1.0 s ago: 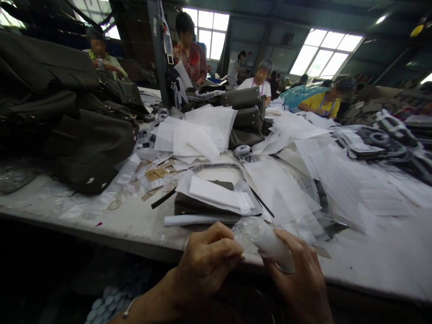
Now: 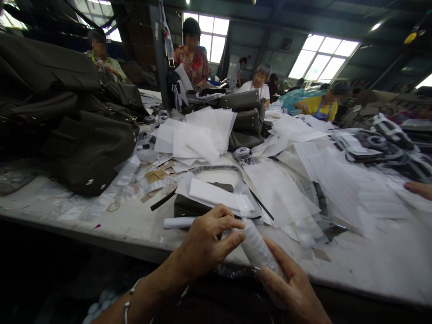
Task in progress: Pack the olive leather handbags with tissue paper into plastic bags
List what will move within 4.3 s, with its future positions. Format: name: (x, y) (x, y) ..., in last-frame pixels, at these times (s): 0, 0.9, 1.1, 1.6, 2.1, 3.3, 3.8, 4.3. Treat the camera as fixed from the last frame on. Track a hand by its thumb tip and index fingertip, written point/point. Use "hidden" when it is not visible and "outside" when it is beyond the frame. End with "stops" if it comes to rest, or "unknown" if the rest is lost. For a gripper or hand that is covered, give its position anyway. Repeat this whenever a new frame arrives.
plastic-wrapped stack of clear tape rolls: (260, 253) (260, 255) (265, 269) (256, 263) (208, 223) hidden hidden hidden
single clear tape roll: hidden hidden hidden hidden (140, 237) hidden (185, 220) (266, 253)
left hand: (243, 235)/(249, 229) (251, 256)/(249, 249) (260, 265)/(254, 260) (254, 277)/(247, 268) (130, 251)/(141, 251) unknown
right hand: (261, 266)/(254, 237) (260, 270)/(254, 238) (259, 260)/(247, 242) (254, 275)/(245, 251) (212, 201)/(207, 196) (176, 126)/(181, 126) (181, 236)/(187, 207) (266, 260)/(267, 235)

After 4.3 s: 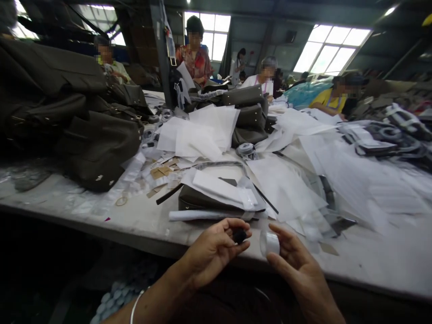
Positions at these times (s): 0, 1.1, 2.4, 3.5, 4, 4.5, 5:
single clear tape roll: (270, 244) (262, 242) (251, 254) (249, 263) (246, 245) (240, 249) (238, 243)
small black spool core: (239, 236) (250, 243) (253, 266) (247, 257) (244, 253) hidden hidden
left hand: (240, 248)/(244, 228) (243, 244)/(251, 243) (245, 278)/(251, 244) (248, 269)/(252, 253) (243, 257)/(249, 240) (242, 259)/(250, 244) (241, 246)/(245, 238)
right hand: (270, 251)/(270, 227) (264, 258)/(263, 234) (256, 285)/(254, 237) (255, 276)/(253, 251) (253, 257)/(250, 238) (252, 264)/(243, 241) (248, 252)/(243, 233)

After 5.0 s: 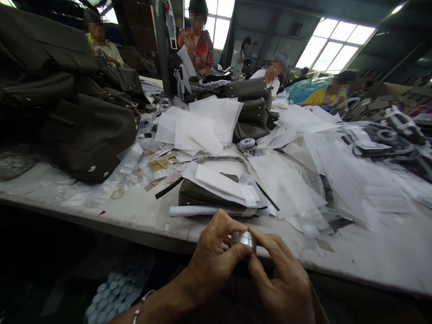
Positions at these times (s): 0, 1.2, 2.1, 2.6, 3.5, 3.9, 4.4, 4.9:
single clear tape roll: (244, 242) (257, 243) (258, 242) (259, 243) (258, 245) (257, 248) (256, 244) (251, 248)
left hand: (247, 245)/(251, 238) (259, 263)/(257, 231) (258, 249)/(256, 226) (263, 256)/(263, 230) (259, 251)/(262, 234) (260, 242)/(264, 237) (265, 266)/(258, 231) (260, 270)/(254, 236)
right hand: (254, 252)/(249, 233) (264, 257)/(263, 238) (266, 257)/(266, 235) (265, 256)/(263, 232) (259, 259)/(263, 241) (258, 259)/(264, 243) (277, 256)/(270, 248) (273, 251)/(269, 265)

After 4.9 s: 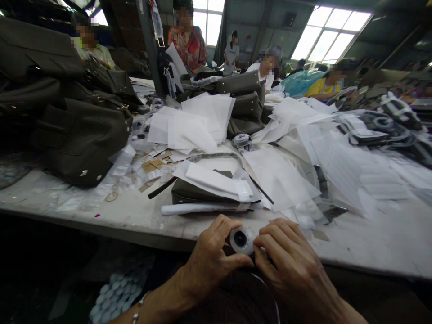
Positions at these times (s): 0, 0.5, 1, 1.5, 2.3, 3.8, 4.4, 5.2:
single clear tape roll: (242, 240) (242, 235) (244, 235) (245, 236) (246, 236) (251, 240) stops
left hand: (251, 262)/(244, 229) (250, 255)/(244, 222) (250, 248)/(250, 221) (249, 254)/(246, 225) (246, 247)/(249, 219) (249, 246)/(254, 224) (250, 241)/(255, 226) (251, 248)/(255, 228)
right hand: (261, 243)/(257, 256) (268, 235)/(267, 239) (252, 248)/(248, 226) (252, 247)/(250, 228) (251, 243)/(251, 223) (253, 248)/(256, 229) (251, 247)/(257, 228) (251, 252)/(255, 232)

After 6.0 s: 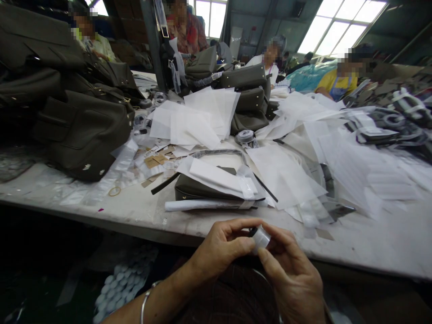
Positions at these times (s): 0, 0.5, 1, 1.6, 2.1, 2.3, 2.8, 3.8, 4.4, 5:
single clear tape roll: (261, 238) (258, 240) (256, 240) (251, 236) (251, 235) (249, 234) (251, 236) (252, 238) (248, 234) (254, 246)
small black spool core: (254, 232) (251, 234) (249, 234) (247, 233) (246, 233) (244, 231) (246, 235) (247, 237) (244, 230) (252, 242)
left hand: (258, 247)/(263, 225) (256, 243)/(261, 227) (257, 249)/(259, 222) (253, 251)/(255, 221) (254, 250)/(252, 221) (252, 248)/(251, 221) (254, 250)/(256, 223) (260, 252)/(259, 224) (248, 245)/(254, 217) (251, 259)/(262, 232)
right hand: (261, 245)/(265, 227) (257, 250)/(261, 231) (257, 251)/(272, 226) (264, 248)/(261, 225) (262, 240)/(260, 223) (260, 237)/(259, 222) (261, 237)/(261, 224) (264, 240)/(261, 224) (263, 230)/(257, 220) (259, 237)/(257, 240)

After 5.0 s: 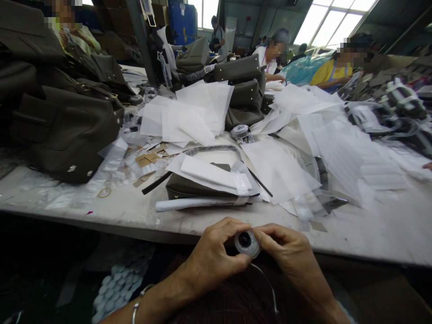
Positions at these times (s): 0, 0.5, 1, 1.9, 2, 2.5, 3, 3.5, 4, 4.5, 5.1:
single clear tape roll: (247, 243) (249, 241) (253, 239) (249, 250) (250, 251) (251, 252) (250, 252) (250, 251) (247, 245) (248, 246) (251, 251)
left hand: (244, 257)/(256, 229) (250, 253)/(257, 229) (256, 254)/(255, 228) (256, 264)/(258, 240) (257, 266)/(258, 240) (257, 269)/(259, 241) (255, 267)/(258, 237) (256, 265)/(257, 238) (252, 261)/(252, 232) (251, 260)/(253, 230) (258, 271)/(259, 236)
right hand: (252, 234)/(250, 236) (256, 239)/(251, 232) (262, 230)/(255, 233) (261, 247)/(255, 252) (261, 246)/(256, 254) (261, 253)/(257, 251) (260, 246)/(258, 252) (260, 243)/(260, 250) (269, 250)/(257, 254) (267, 246)/(265, 256) (263, 250)/(256, 241)

